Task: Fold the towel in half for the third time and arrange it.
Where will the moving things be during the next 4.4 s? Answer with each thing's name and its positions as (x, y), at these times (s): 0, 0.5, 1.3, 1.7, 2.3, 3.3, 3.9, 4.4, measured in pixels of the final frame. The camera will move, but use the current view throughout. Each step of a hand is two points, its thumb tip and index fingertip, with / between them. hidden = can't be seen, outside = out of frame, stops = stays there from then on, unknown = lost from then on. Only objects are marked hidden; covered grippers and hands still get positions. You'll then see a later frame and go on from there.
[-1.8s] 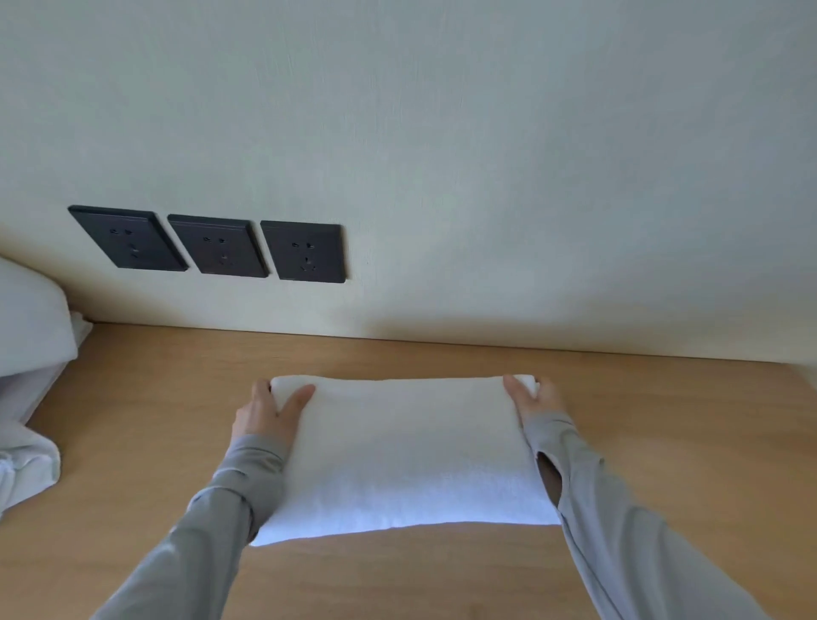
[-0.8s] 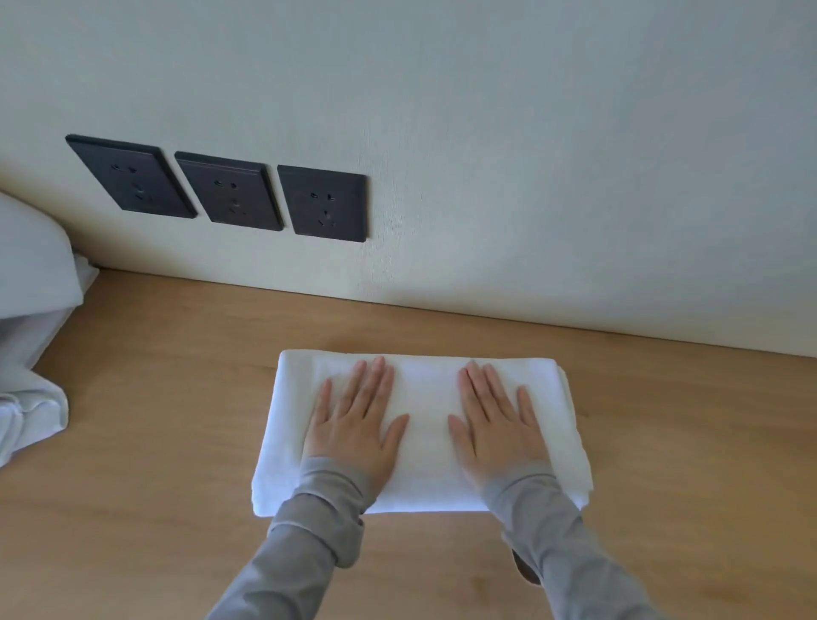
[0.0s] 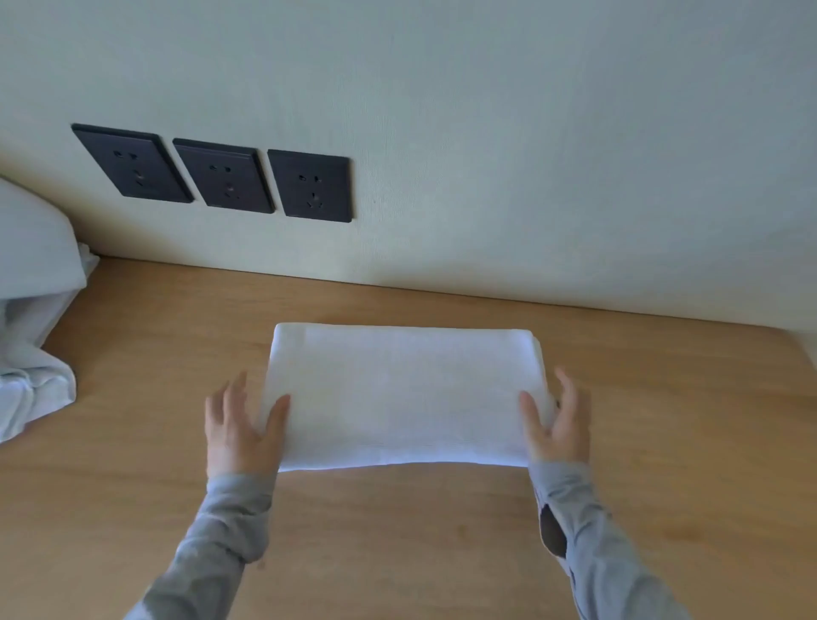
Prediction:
left hand: (287, 398)/(248, 375) (275, 405)/(256, 423) (261, 389)/(261, 439) (259, 392)/(258, 430) (279, 351)/(261, 371) (407, 412)/(389, 368) (322, 385)/(290, 342) (285, 334)/(279, 346)
right hand: (520, 392)/(551, 369) (553, 419)/(553, 435) (565, 400)/(552, 445) (565, 398)/(562, 444) (540, 355)/(547, 377) (427, 414)/(433, 373) (493, 391)/(509, 355) (515, 342)/(525, 341)

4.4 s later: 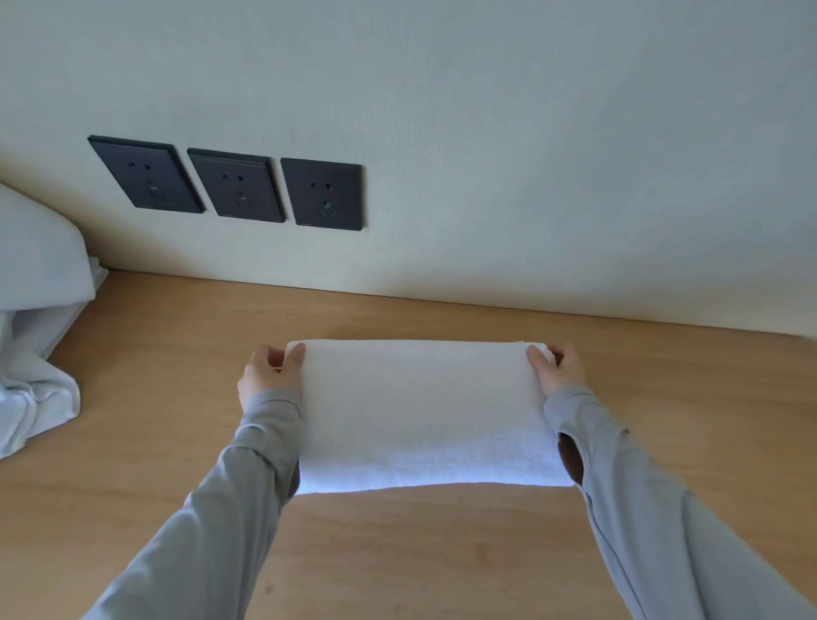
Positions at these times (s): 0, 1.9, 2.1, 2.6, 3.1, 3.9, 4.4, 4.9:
folded white towel: (424, 412) (546, 397) (692, 382) outside (765, 384) (762, 369) (788, 369) (788, 369)
left hand: (294, 344)/(288, 357) (472, 384)/(466, 413) (614, 367)/(598, 392) (774, 337)/(756, 360) (719, 372)/(684, 410) (690, 370)/(607, 392) (729, 434)/(728, 345) (697, 363)/(672, 330)
right hand: (529, 350)/(538, 350) (659, 405)/(643, 399) outside outside outside outside (794, 420)/(807, 360) outside

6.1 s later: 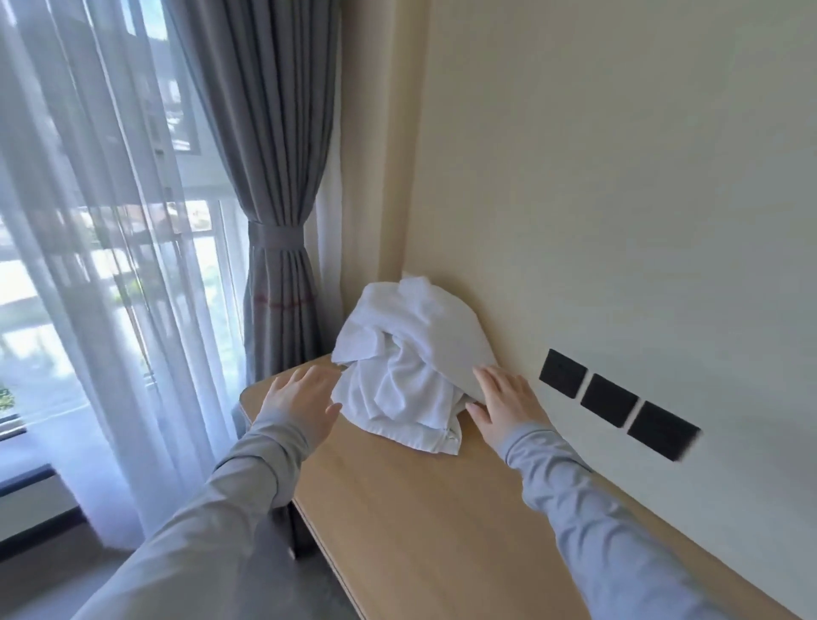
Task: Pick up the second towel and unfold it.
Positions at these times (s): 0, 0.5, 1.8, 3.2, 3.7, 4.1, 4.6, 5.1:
white towel with embossed logo: (419, 335) (419, 335) (409, 299) (671, 419) (628, 585) (625, 584) (618, 588) (612, 552)
left hand: (341, 394)/(341, 360) (343, 339)/(345, 317) (391, 315)/(385, 286) (611, 311)/(640, 297) outside/(552, 609) (490, 477)/(498, 473) (466, 482)/(477, 487) (499, 460)/(484, 460)
right hand: (468, 397)/(476, 361) (433, 355)/(446, 331) (443, 261)/(456, 264) outside outside outside (484, 524)/(477, 502) (600, 452)/(614, 466)

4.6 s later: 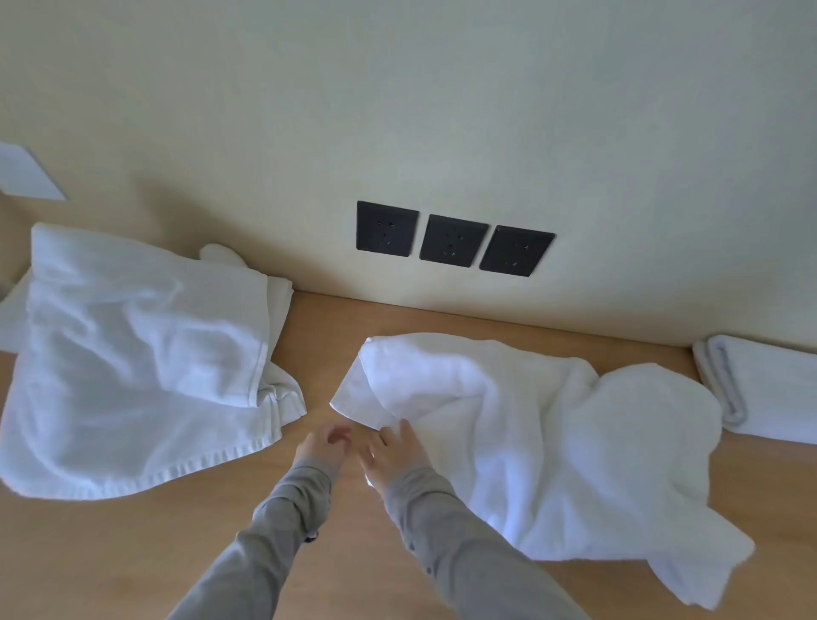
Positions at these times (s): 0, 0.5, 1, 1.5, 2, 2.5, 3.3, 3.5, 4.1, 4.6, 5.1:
white towel with embossed logo: (543, 454) (532, 431) (565, 359) (581, 427) (591, 447) (601, 461) (615, 422) (618, 430) (596, 433) (584, 427) (623, 400)
left hand: (338, 443)/(354, 435) (359, 380)/(340, 385) (448, 275)/(456, 285) (512, 293)/(529, 301) (518, 312)/(536, 321) (552, 315)/(532, 327) (623, 290)/(627, 282) (619, 306)/(638, 297) (604, 308)/(613, 300) (605, 313)/(622, 285) (454, 354)/(423, 303)
right hand: (393, 493)/(368, 464) (497, 342)/(517, 352) (656, 237)/(661, 250) (594, 332)/(577, 301) (554, 362)/(548, 307) (587, 376)/(546, 329) (649, 297)/(654, 282) (659, 300)/(639, 292) (650, 329)/(618, 277) (582, 332)/(609, 338) (764, 315)/(801, 364)

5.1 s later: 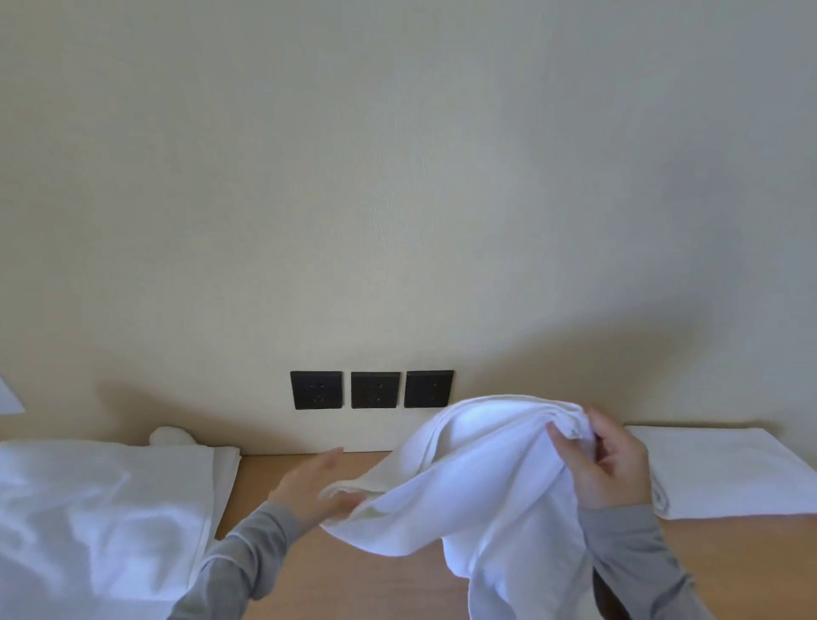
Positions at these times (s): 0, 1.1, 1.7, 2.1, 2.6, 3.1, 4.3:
white towel with embossed logo: (504, 511) (635, 436) (609, 380) (569, 300) (567, 230) (684, 272) (659, 214)
left hand: (368, 498)/(346, 453) (436, 425)/(401, 396) (429, 244)/(403, 247) (372, 116)/(380, 121) outside (679, 228)/(613, 111) outside
right hand: (548, 427)/(584, 458) (765, 251)/(793, 224) (810, 227)/outside outside outside outside outside

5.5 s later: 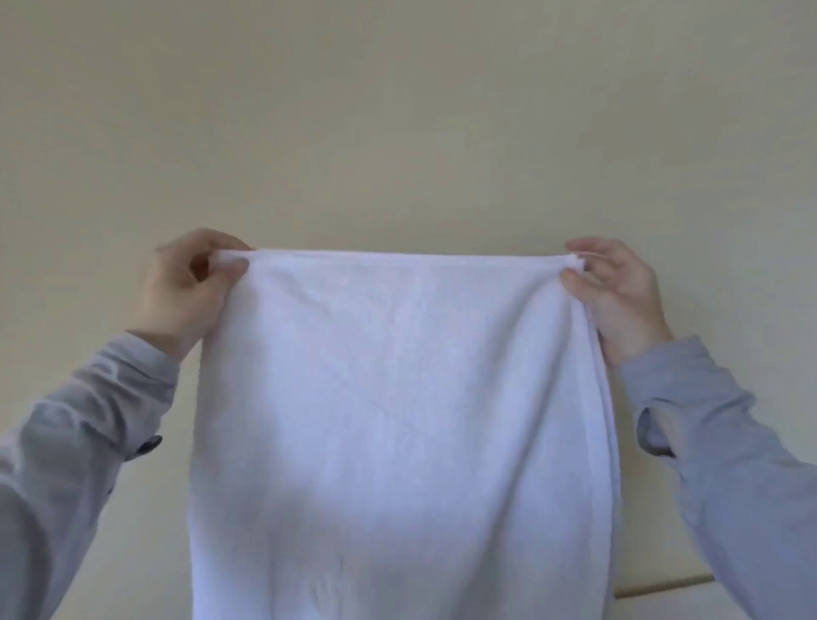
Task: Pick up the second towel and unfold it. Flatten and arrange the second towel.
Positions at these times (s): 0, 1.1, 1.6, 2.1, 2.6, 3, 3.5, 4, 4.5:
white towel with embossed logo: (402, 460) (365, 449) (349, 477) (563, 456) (689, 494) outside outside outside outside
left hand: (246, 257)/(259, 252) (177, 277)/(186, 268) (201, 303)/(205, 288) (398, 285)/(408, 273) (523, 437)/(527, 440) outside outside outside outside
right hand: (558, 269)/(568, 242) (516, 252)/(520, 230) (514, 303)/(509, 292) (695, 288)/(702, 272) (628, 277)/(633, 264) (405, 605)/(395, 596) outside outside outside

